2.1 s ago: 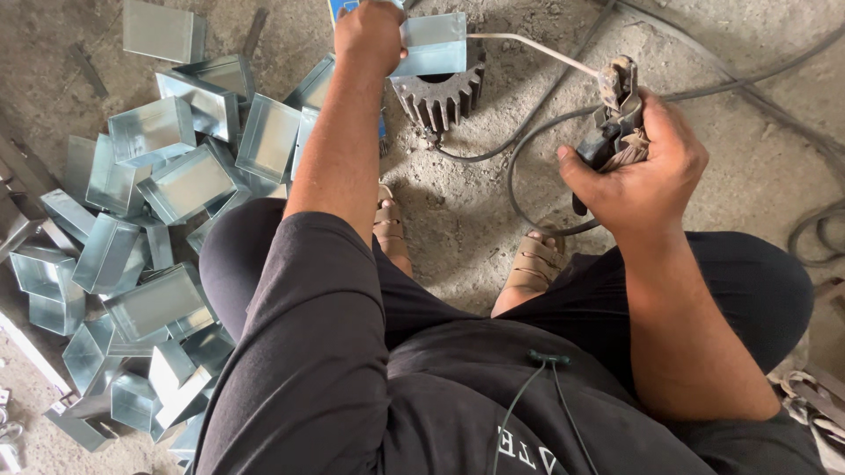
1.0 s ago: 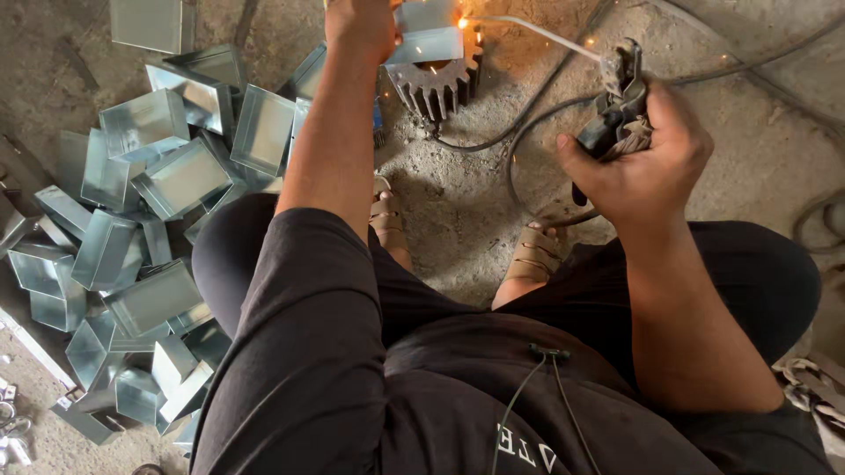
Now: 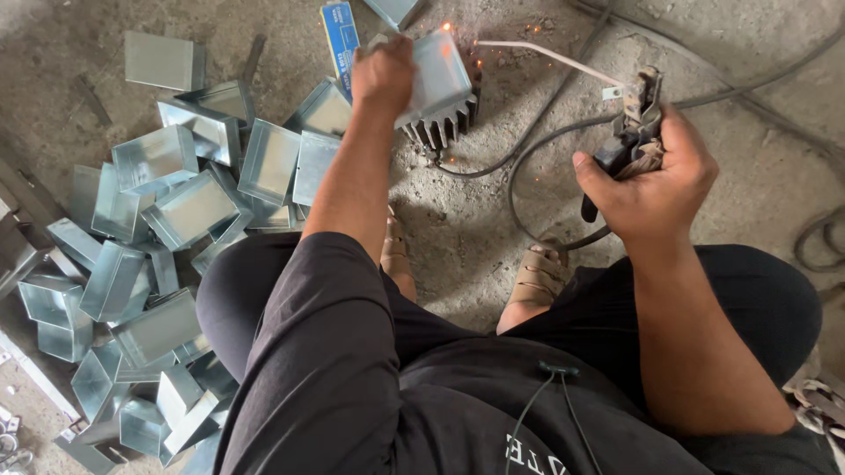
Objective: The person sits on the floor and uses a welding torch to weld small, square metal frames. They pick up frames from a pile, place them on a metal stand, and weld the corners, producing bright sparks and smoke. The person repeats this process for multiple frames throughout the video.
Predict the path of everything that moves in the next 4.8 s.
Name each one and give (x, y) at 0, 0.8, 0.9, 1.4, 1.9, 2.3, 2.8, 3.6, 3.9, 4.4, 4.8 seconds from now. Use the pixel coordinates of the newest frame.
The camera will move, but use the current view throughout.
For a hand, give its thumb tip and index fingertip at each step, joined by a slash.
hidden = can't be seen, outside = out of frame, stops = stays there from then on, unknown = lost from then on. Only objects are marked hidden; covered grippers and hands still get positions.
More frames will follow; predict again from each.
welding electrode holder with rod: (631, 132) (624, 131) (620, 131) (614, 129) (612, 131) (618, 132) (652, 117) (652, 124) (650, 126) (638, 132) (629, 130)
left hand: (415, 66)/(411, 54) (395, 73)/(411, 46) (396, 78)/(412, 52) (399, 75)/(416, 46) (395, 72)/(414, 57) (403, 70)/(408, 56) (421, 80)/(406, 55) (419, 66)/(420, 76) (433, 64)/(419, 87) (409, 77)/(402, 62) (409, 66)/(405, 54)
right hand: (581, 150)/(624, 126) (573, 148)/(619, 118) (571, 148)/(618, 117) (571, 151)/(611, 124) (572, 156)/(613, 118) (576, 151)/(617, 122) (594, 138)/(642, 115) (598, 143)/(639, 115) (592, 144)/(638, 120) (587, 154)/(631, 130) (581, 154)/(623, 132)

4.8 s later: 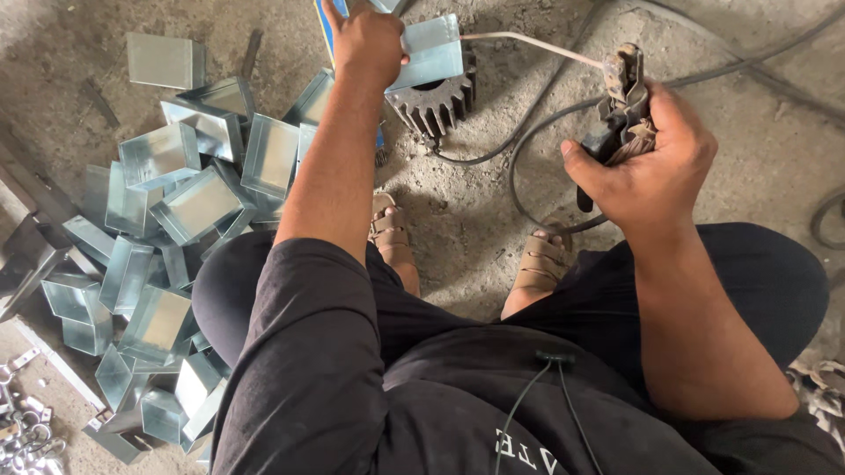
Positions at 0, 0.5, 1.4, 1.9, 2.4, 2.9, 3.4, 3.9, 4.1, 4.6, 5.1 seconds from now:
welding electrode holder with rod: (621, 112) (613, 111) (631, 104) (643, 105) (638, 111) (623, 119) (626, 120) (620, 120) (620, 120) (636, 116) (636, 111)
galvanized sheet metal box: (422, 53) (426, 55) (428, 51) (426, 48) (420, 43) (426, 56) (432, 60) (435, 61) (439, 66) (442, 64) (435, 61)
left hand: (399, 57)/(395, 45) (402, 60)/(397, 45) (394, 51)/(386, 42) (420, 92)/(410, 77) (392, 51)/(392, 38) (393, 53)/(402, 30) (395, 51)/(411, 45) (401, 47)/(413, 44) (396, 51)/(399, 24) (400, 46)/(401, 28) (402, 44)/(412, 38)
right hand: (572, 140)/(615, 114) (568, 137)/(607, 112) (579, 134)/(625, 103) (585, 134)/(628, 99) (582, 138)/(628, 107) (575, 137)/(620, 106) (577, 146)/(626, 113) (570, 145)/(616, 116) (579, 150)/(620, 109) (589, 142)/(630, 107) (582, 137)/(633, 120)

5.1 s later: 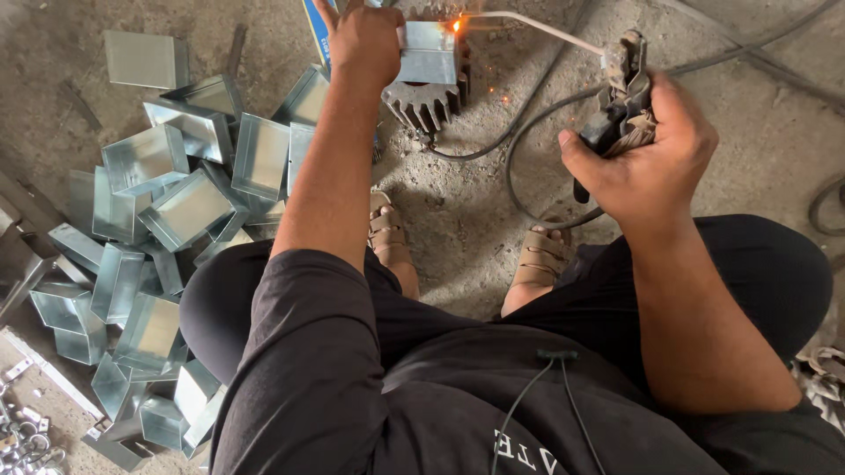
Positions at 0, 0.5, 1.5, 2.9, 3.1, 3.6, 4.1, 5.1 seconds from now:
welding electrode holder with rod: (621, 102) (637, 98) (696, 76) (641, 63) (634, 57) (661, 72) (688, 104) (647, 107)
galvanized sheet metal box: (421, 54) (420, 62) outside hidden hidden hidden hidden hidden
galvanized sheet metal box: (300, 152) (300, 152) hidden (335, 155) (334, 158) (376, 87) (409, 89) (409, 69)
left hand: (387, 37)/(397, 31) (385, 50)/(403, 35) outside (342, 160)/(307, 153) (339, 169)/(328, 155) (380, 90)/(381, 77) (433, 98)/(436, 90) (376, 75)/(392, 44)
right hand: (568, 130)/(618, 111) (583, 126)/(630, 92) (635, 97)/(689, 68) (588, 83)/(631, 57) (585, 80)/(628, 53) (603, 88)/(652, 72) (626, 123)/(681, 89) (592, 135)/(637, 106)

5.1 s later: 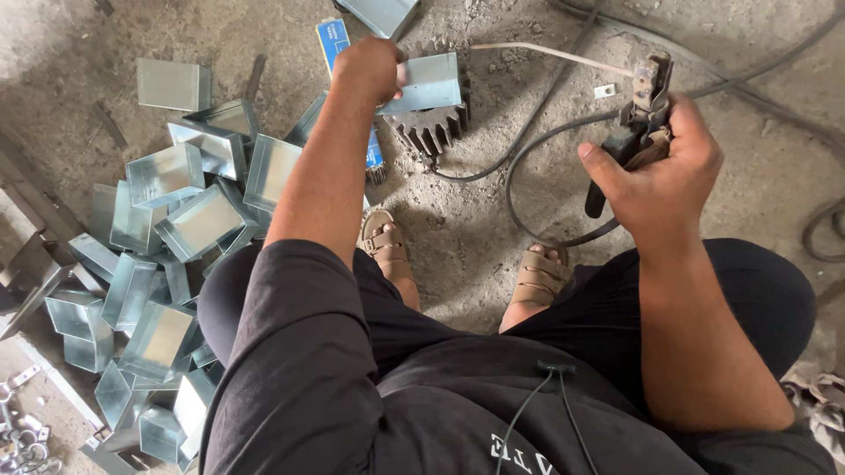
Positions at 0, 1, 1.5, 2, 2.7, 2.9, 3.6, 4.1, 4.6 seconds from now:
welding electrode holder with rod: (638, 121) (607, 135) (607, 135) (630, 130) (650, 126) (653, 125) (631, 131) (600, 143) (601, 144)
galvanized sheet metal box: (421, 84) (427, 76) (431, 78) (432, 76) (417, 66) (430, 67) (429, 79) (428, 88) (431, 88)
left hand: (389, 91)/(405, 65) (393, 32)/(393, 52) (402, 48)/(395, 50) (401, 68)/(399, 51) (417, 99)/(421, 97) (404, 74)/(417, 59) (398, 78)/(409, 54) (396, 88)/(409, 79) (392, 82)/(413, 76)
right hand: (588, 146)/(629, 121) (565, 157)/(607, 128) (565, 163)/(602, 135) (582, 148)/(621, 131) (597, 145)/(640, 119) (597, 143)/(642, 125) (583, 148)/(624, 137) (562, 164)/(606, 118) (561, 164)/(605, 122)

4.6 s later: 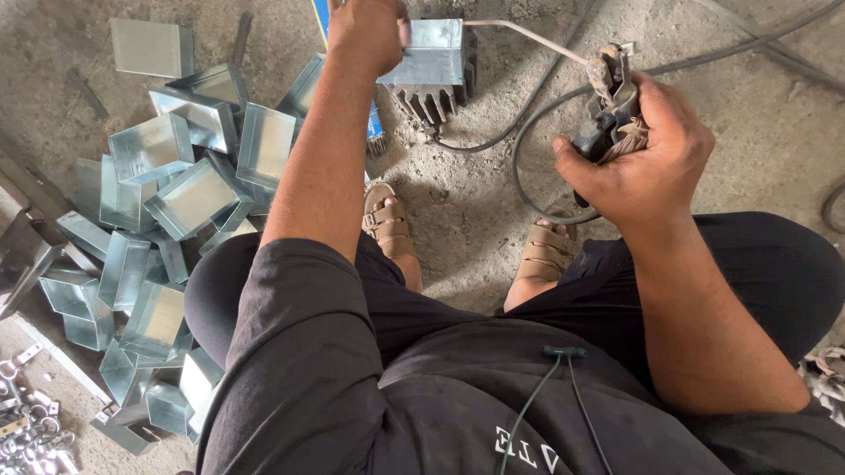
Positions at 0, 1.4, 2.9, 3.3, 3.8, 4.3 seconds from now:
welding electrode holder with rod: (609, 112) (657, 92) (680, 93) (644, 89) (637, 83) (648, 78)
galvanized sheet metal box: (424, 53) (419, 53) (351, 68) (362, 74) (360, 80) (404, 47)
left hand: (381, 47)/(403, 40) (382, 60)/(392, 31) (334, 66)/(295, 65) (372, 97)/(345, 107) (365, 69)/(361, 78) (407, 37)/(409, 35)
right hand: (564, 136)/(614, 86) (595, 125)/(648, 98) (620, 118)/(669, 90) (594, 117)/(642, 86) (587, 110)/(632, 84) (589, 101)/(640, 77)

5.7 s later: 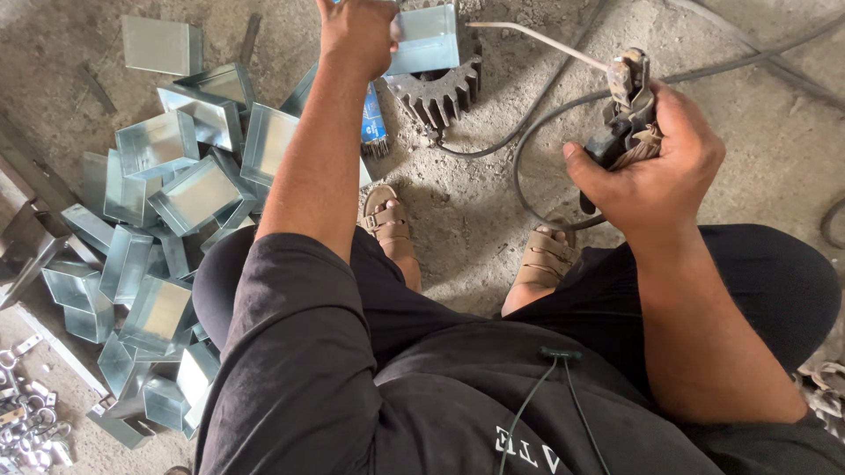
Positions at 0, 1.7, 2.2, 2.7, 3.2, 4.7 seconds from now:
welding electrode holder with rod: (625, 119) (623, 114) (623, 118) (653, 113) (659, 111) (612, 118)
galvanized sheet metal box: (421, 41) (436, 40) (436, 45) (436, 50) (430, 82) (435, 52)
left hand: (388, 44)/(392, 19) (405, 27)/(400, 27) unknown
right hand: (574, 140)/(623, 103) (577, 142)/(623, 104) (582, 148)/(629, 104) (597, 141)/(650, 106) (602, 138)/(652, 111) (571, 143)/(621, 99)

